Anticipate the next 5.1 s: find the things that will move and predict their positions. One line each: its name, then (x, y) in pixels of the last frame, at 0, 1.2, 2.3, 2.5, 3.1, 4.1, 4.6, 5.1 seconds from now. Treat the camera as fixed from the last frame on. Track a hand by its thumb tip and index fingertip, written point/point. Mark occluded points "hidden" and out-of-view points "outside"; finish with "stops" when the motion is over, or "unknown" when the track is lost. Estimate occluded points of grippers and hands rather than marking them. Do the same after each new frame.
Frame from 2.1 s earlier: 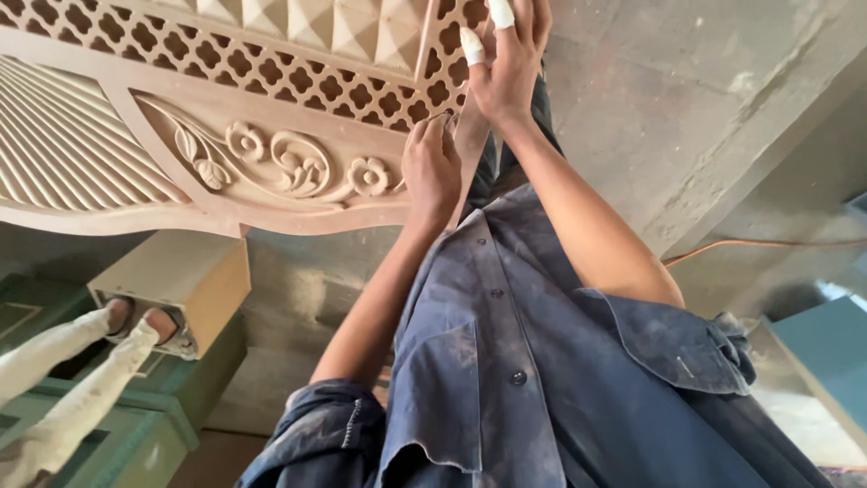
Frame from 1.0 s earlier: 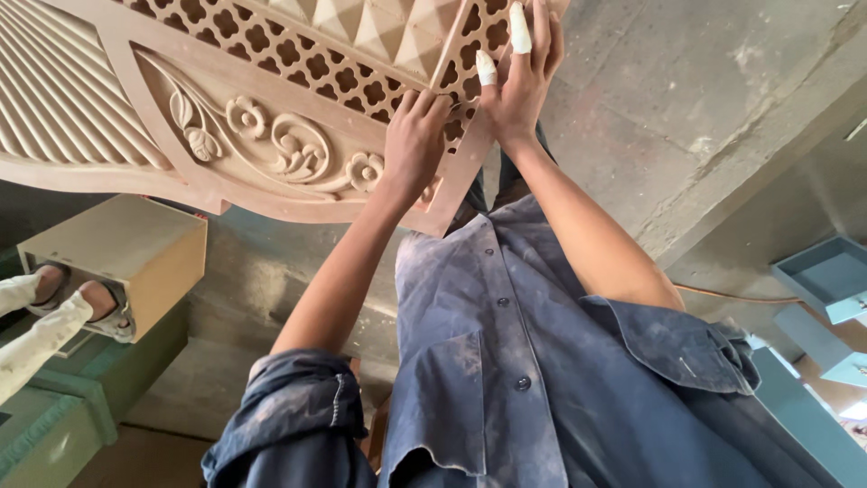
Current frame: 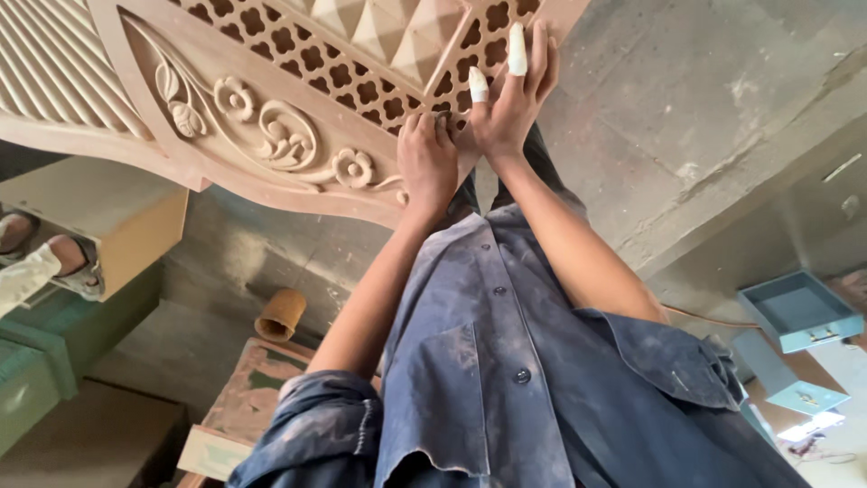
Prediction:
small folded gray sandpaper piece: (442, 119) (460, 99) (459, 88) hidden hidden (442, 134) (472, 88) (471, 109)
left hand: (440, 125)/(440, 126) (462, 103)/(462, 104) (461, 92)/(457, 90) (470, 103)/(466, 95) (481, 103)/(479, 97) (443, 121)/(445, 117) (481, 90)/(476, 93) (475, 97)/(486, 98)
right hand: (477, 68)/(519, 32) (523, 7)/outside (481, 7)/outside (483, 10)/outside (491, 15)/outside (504, 17)/outside (506, 16)/outside (500, 26)/outside

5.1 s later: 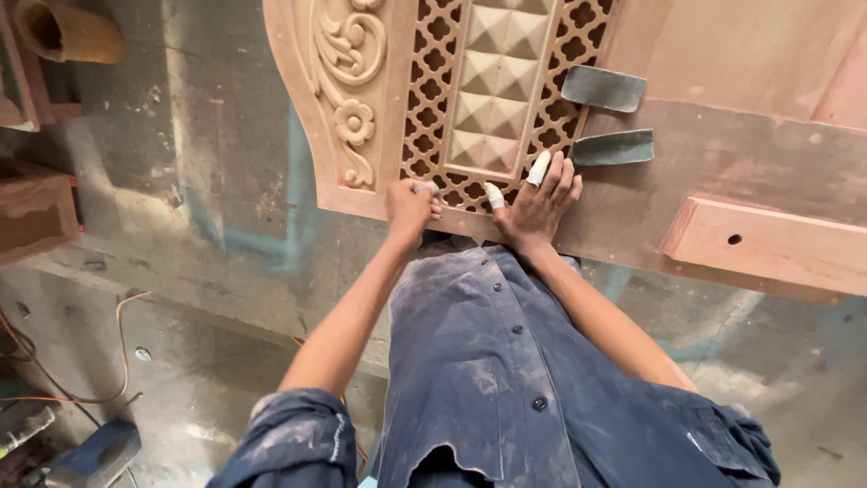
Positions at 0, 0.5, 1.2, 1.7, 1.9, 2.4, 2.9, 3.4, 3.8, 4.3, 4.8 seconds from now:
small folded gray sandpaper piece: (424, 187) (433, 174) (444, 165) (442, 168) (437, 170) (424, 175) (410, 181) hidden hidden hidden hidden
left hand: (434, 186)/(437, 195) (441, 172)/(447, 183) (442, 162)/(441, 171) (439, 166)/(442, 177) (440, 168)/(437, 174) (448, 174)/(447, 175) (419, 178)/(419, 176) (439, 186)/(443, 173) (433, 189)/(437, 183) (431, 186)/(431, 175) (423, 177)/(430, 174)

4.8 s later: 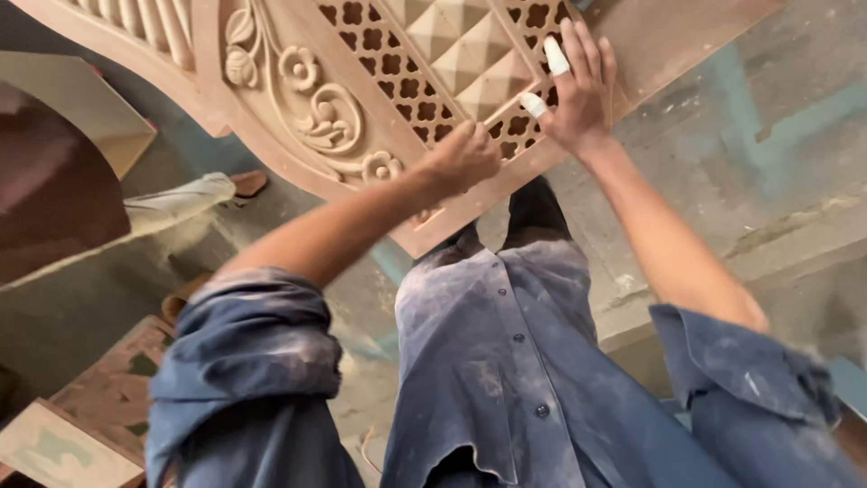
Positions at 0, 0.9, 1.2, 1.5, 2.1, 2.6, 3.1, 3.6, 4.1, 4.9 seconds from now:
left hand: (475, 158)/(478, 151) (482, 193)/(492, 178) (491, 189)/(504, 170) (490, 164)/(504, 166) (471, 175)/(486, 172) (437, 121)/(438, 106) (460, 133)/(455, 103) (459, 144)/(453, 117) (461, 152)/(454, 123) (461, 155)/(453, 126)
right hand: (526, 95)/(554, 42) (504, 198)/(501, 177) (521, 192)/(512, 175) (521, 195)/(513, 182) (494, 207)/(491, 184) (508, 185)/(506, 180) (493, 182)/(494, 186) (498, 196)/(498, 191) (487, 202)/(487, 197) (479, 210)/(480, 200)

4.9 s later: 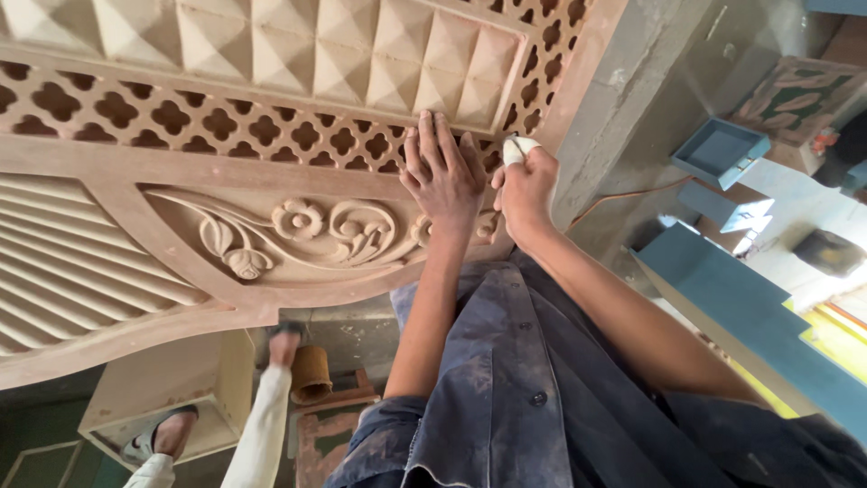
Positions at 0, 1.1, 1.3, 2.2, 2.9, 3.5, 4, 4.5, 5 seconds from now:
small folded gray sandpaper piece: (512, 140) (513, 148) (502, 140) (535, 110) (534, 119) (532, 123) (532, 142) (546, 179) (542, 177)
left hand: (463, 134)/(437, 116) (462, 137)/(435, 118) (457, 131)/(429, 112) (462, 120)/(436, 98) (464, 131)/(436, 111) (465, 135)/(437, 117) (490, 152)/(466, 143) (534, 181)/(541, 167) (529, 174)/(537, 162)
right hand: (511, 163)/(503, 152) (513, 180)/(518, 173) (517, 157)/(515, 158) (553, 119)/(548, 102) (525, 122)/(526, 117) (540, 131)/(531, 126) (540, 155)/(528, 143) (549, 195)/(550, 170) (553, 198)/(549, 180)

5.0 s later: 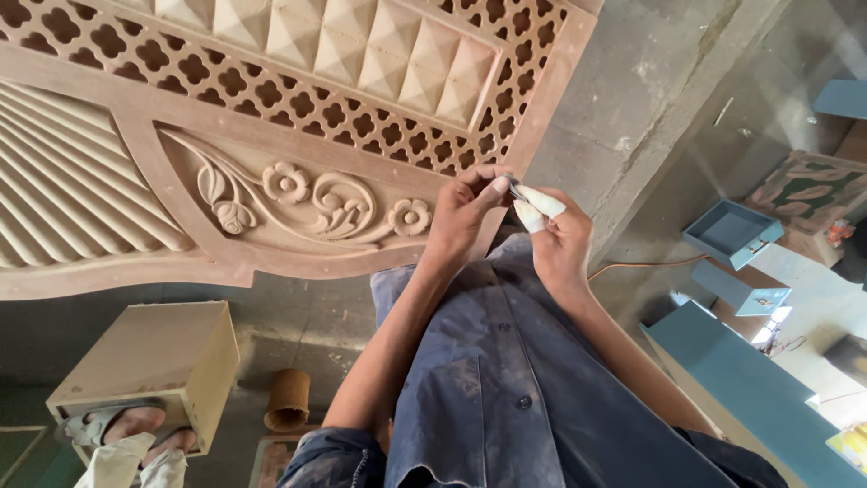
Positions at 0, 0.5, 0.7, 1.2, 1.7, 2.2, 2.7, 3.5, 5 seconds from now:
small folded gray sandpaper piece: (513, 187) (514, 188) (519, 154) (526, 145) (540, 144) (539, 147) (532, 138) (554, 96) (510, 59)
left hand: (502, 183)/(511, 175) (512, 183)/(516, 173) (491, 138)/(498, 138) (462, 127)/(446, 109) (497, 146)/(466, 117) (506, 153)/(471, 122) (503, 156)/(469, 122) (509, 108)/(474, 90) (496, 95)/(446, 99)
right hand: (521, 206)/(519, 190) (515, 201)/(517, 190) (532, 161)/(527, 154) (525, 138)/(521, 141) (547, 150)/(542, 142) (552, 152)/(543, 148) (548, 159)/(543, 152) (563, 113)/(565, 109) (509, 62)/(513, 65)

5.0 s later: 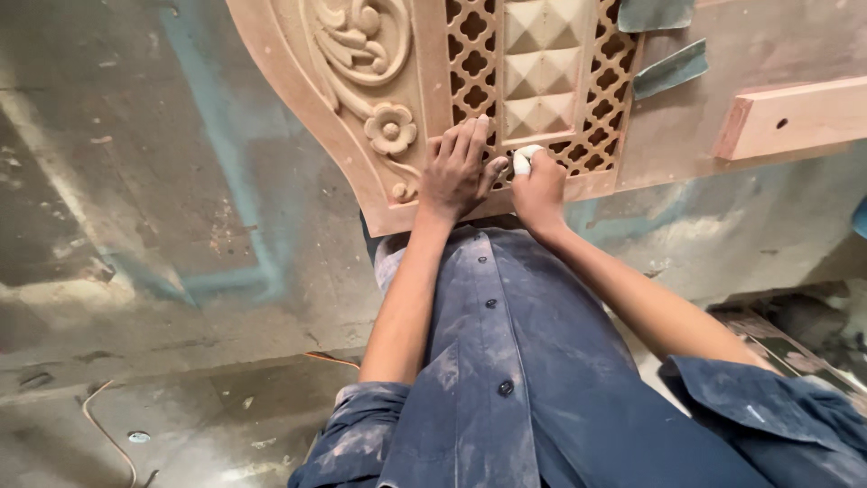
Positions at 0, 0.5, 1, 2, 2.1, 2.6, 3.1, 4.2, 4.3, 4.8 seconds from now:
small folded gray sandpaper piece: (523, 157) (529, 157) (529, 163) (516, 165) (518, 160) (536, 153) (533, 154) (487, 157) (486, 155) (532, 149)
left hand: (504, 159)/(483, 115) (514, 165)/(491, 117) (510, 163)/(493, 118) (509, 166)/(490, 119) (508, 164)/(490, 118) (513, 157)/(495, 112) (501, 154)/(485, 110) (469, 108)/(486, 61) (480, 100)/(499, 53) (495, 98)/(515, 51)
right hand: (521, 157)/(518, 163) (529, 163)/(528, 165) (530, 171)/(527, 166) (517, 170)/(520, 171) (525, 176)/(525, 174) (554, 177)/(550, 172) (545, 163)/(538, 156) (495, 154)/(489, 150) (498, 156)/(494, 149) (539, 152)/(538, 142)

